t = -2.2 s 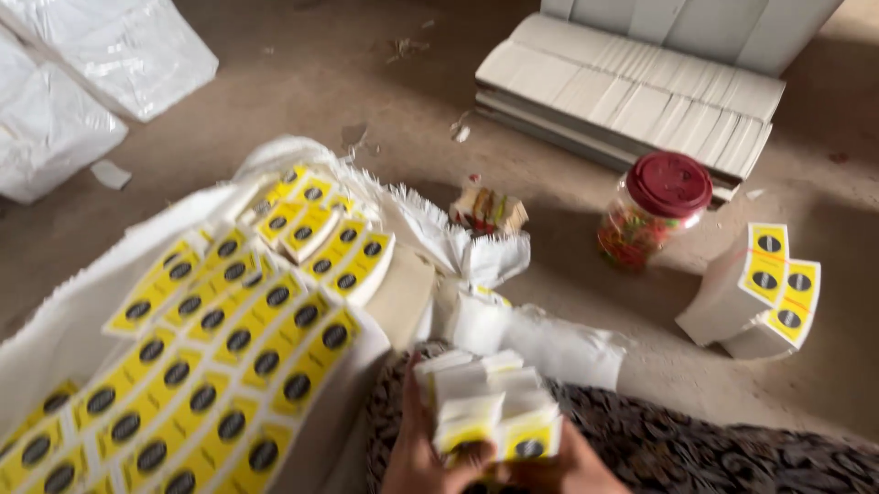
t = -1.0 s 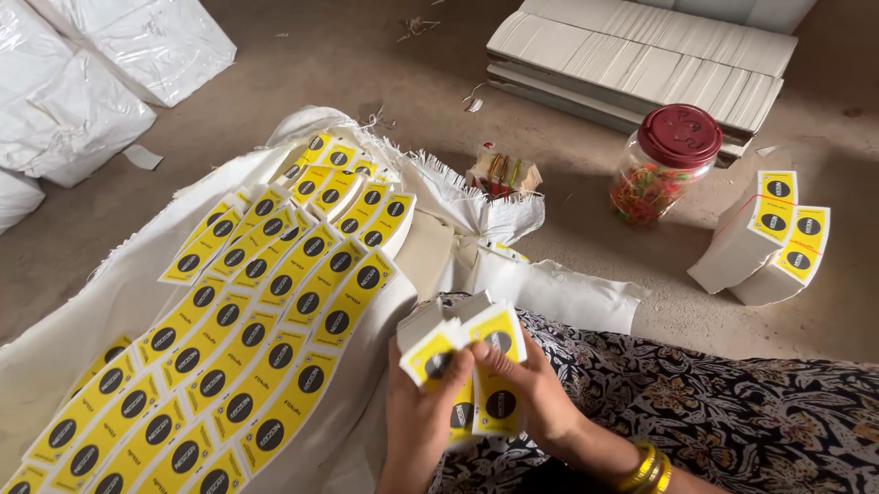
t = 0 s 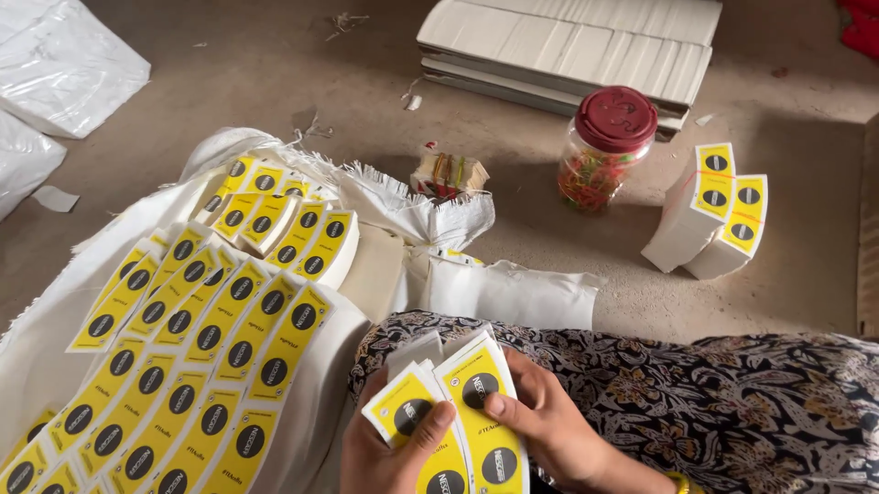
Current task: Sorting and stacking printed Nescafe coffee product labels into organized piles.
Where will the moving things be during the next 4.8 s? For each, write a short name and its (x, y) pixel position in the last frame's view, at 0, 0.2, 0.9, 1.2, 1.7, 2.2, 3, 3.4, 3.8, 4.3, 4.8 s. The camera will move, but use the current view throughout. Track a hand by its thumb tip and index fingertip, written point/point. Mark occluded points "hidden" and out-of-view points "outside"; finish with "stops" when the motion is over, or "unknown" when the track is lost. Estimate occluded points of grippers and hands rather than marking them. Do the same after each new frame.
stack of yellow Nescafe labels: (449, 416) (470, 414) (408, 443) (411, 445) (409, 448) (428, 470) outside outside outside (758, 375) (726, 369)
left hand: (448, 409)/(425, 357) (461, 403)/(454, 368) unknown
right hand: (483, 405)/(473, 360) (498, 390)/(480, 365) (447, 447)/(464, 386) (455, 484)/(463, 415) outside/(460, 429) outside/(430, 449) outside outside outside (792, 371)/(772, 357) (759, 365)/(740, 345)

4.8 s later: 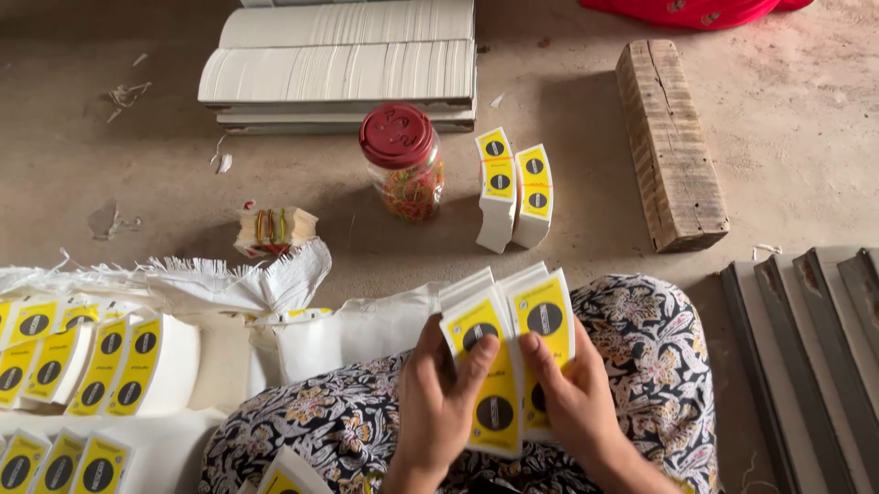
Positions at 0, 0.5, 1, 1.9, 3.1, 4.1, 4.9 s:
stack of yellow Nescafe labels: (508, 354) (507, 359) (675, 334) (664, 333) (601, 346) (618, 357) (590, 365)
left hand: (489, 339)/(479, 325) (491, 347)/(484, 319) (627, 340)/(605, 296) (681, 339)/(636, 303) (582, 331)/(575, 311) (604, 334)/(590, 304) (590, 326)/(562, 310)
right hand: (533, 339)/(527, 320) (542, 334)/(523, 313) (703, 350)/(710, 311) (693, 331)/(669, 330) (634, 345)/(630, 328) (651, 340)/(639, 320) (617, 337)/(609, 330)

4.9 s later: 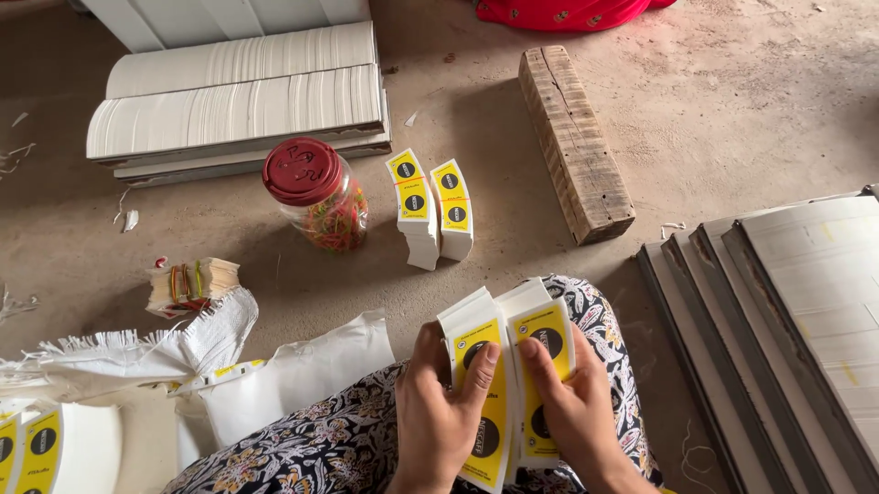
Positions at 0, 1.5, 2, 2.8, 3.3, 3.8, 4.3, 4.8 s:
stack of yellow Nescafe labels: (505, 380) (528, 377) (526, 374) (514, 379) (499, 391) (489, 391) (480, 394) (273, 397)
left hand: (491, 345)/(469, 332) (509, 343)/(501, 326) (524, 350)/(491, 325) (503, 368)/(479, 333) (489, 396)/(456, 352) (473, 398)/(449, 360) (464, 415)/(429, 366) (253, 367)/(258, 351)
right hand: (530, 345)/(527, 337) (548, 342)/(549, 342) (544, 351)/(548, 340) (551, 348)/(539, 334) (529, 360)/(518, 332) (518, 362)/(512, 333) (494, 365)/(490, 343) (590, 313)/(584, 318)

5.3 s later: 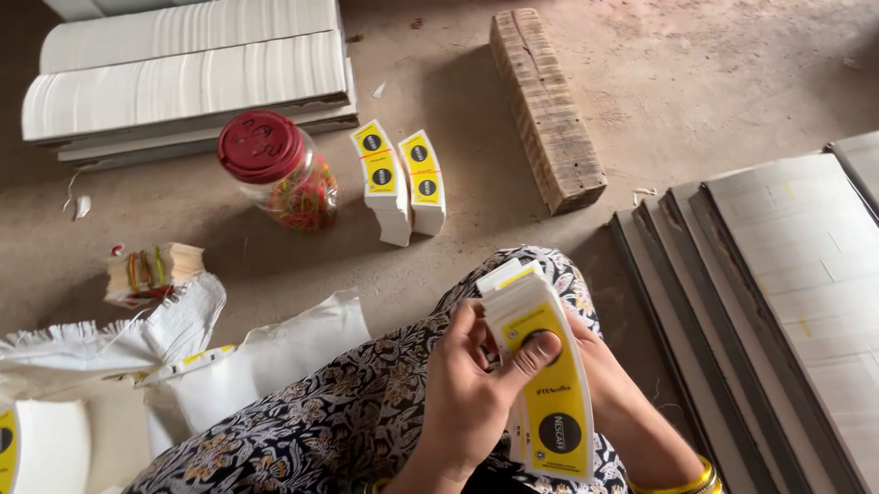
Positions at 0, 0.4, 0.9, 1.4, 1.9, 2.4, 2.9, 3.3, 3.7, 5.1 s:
stack of yellow Nescafe labels: (541, 370) (538, 350) (534, 330) (537, 339) (548, 338) (556, 326) (565, 324) (564, 320) (569, 329) (544, 328)
left hand: (552, 343)/(522, 332) (524, 321)/(512, 302) (459, 316)/(473, 268) (508, 383)/(464, 286) (485, 346)/(551, 284) (482, 345)/(539, 252) (500, 341)/(543, 246) (501, 344)/(545, 249) (515, 347)/(557, 252) (461, 332)/(454, 270)
right hand: (543, 324)/(521, 313) (535, 371)/(523, 307) (533, 383)/(566, 281) (539, 399)/(572, 294) (546, 394)/(566, 293) (621, 314)/(621, 248) (674, 260)/(620, 238) (689, 273)/(602, 247) (595, 357)/(596, 258) (540, 373)/(558, 268)

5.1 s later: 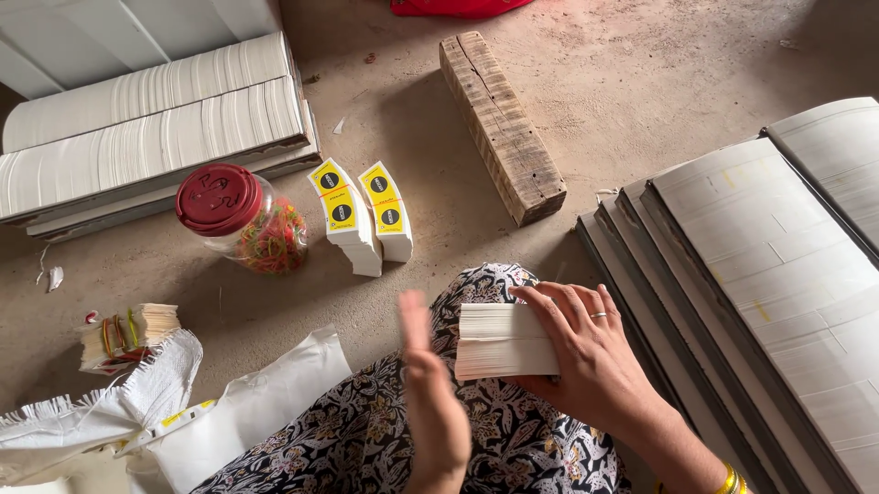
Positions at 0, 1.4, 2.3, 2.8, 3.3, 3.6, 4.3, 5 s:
stack of yellow Nescafe labels: (512, 340) (522, 340) (521, 325) (519, 323) (519, 332) (535, 327) (531, 318) (277, 353)
left hand: (419, 359)/(416, 295) (536, 357)/(476, 252) (525, 366)/(512, 279) (371, 315)/(411, 252) (467, 326)/(468, 244) (554, 305)/(516, 268) (501, 312)/(483, 242) (233, 371)/(248, 368)
right hand: (515, 386)/(517, 280) (524, 379)/(555, 300) (530, 364)/(548, 285) (522, 368)/(552, 285) (526, 374)/(549, 281) (526, 369)/(548, 291) (537, 367)/(562, 281) (321, 327)/(320, 335)

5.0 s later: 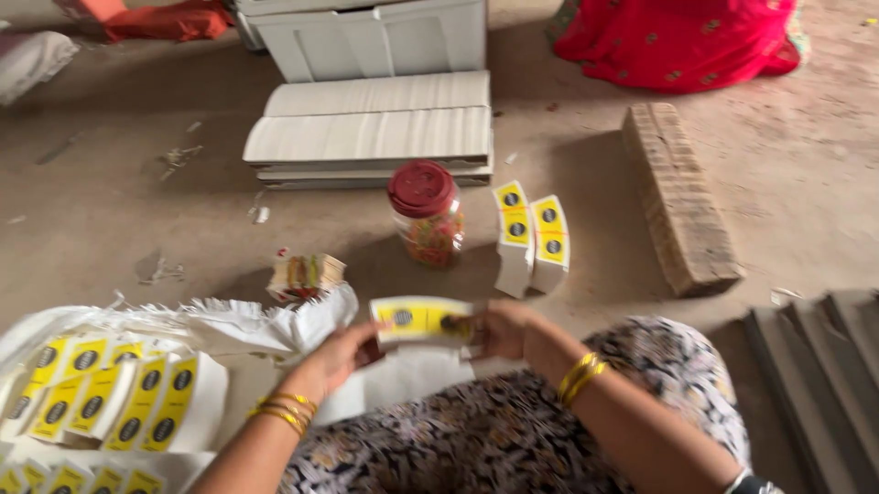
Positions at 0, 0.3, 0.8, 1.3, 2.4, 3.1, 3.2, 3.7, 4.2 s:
stack of yellow Nescafe labels: (423, 327) (422, 367) (421, 365) stops
double stack of yellow Nescafe labels: hidden hidden hidden outside outside outside outside (476, 457) (474, 459)
left hand: (384, 328)/(390, 332) (392, 371)/(392, 373) (396, 361)/(390, 369) (197, 489)/(175, 466) outside outside/(383, 480) outside/(392, 473) (474, 465)/(443, 436) (473, 461)/(444, 438)
right hand: (457, 320)/(452, 327) (442, 357)/(446, 363) (436, 365)/(458, 354) (423, 351)/(423, 347) outside (402, 487)/outside (409, 476)/(396, 478) (488, 442)/(478, 447) (483, 461)/(477, 453)

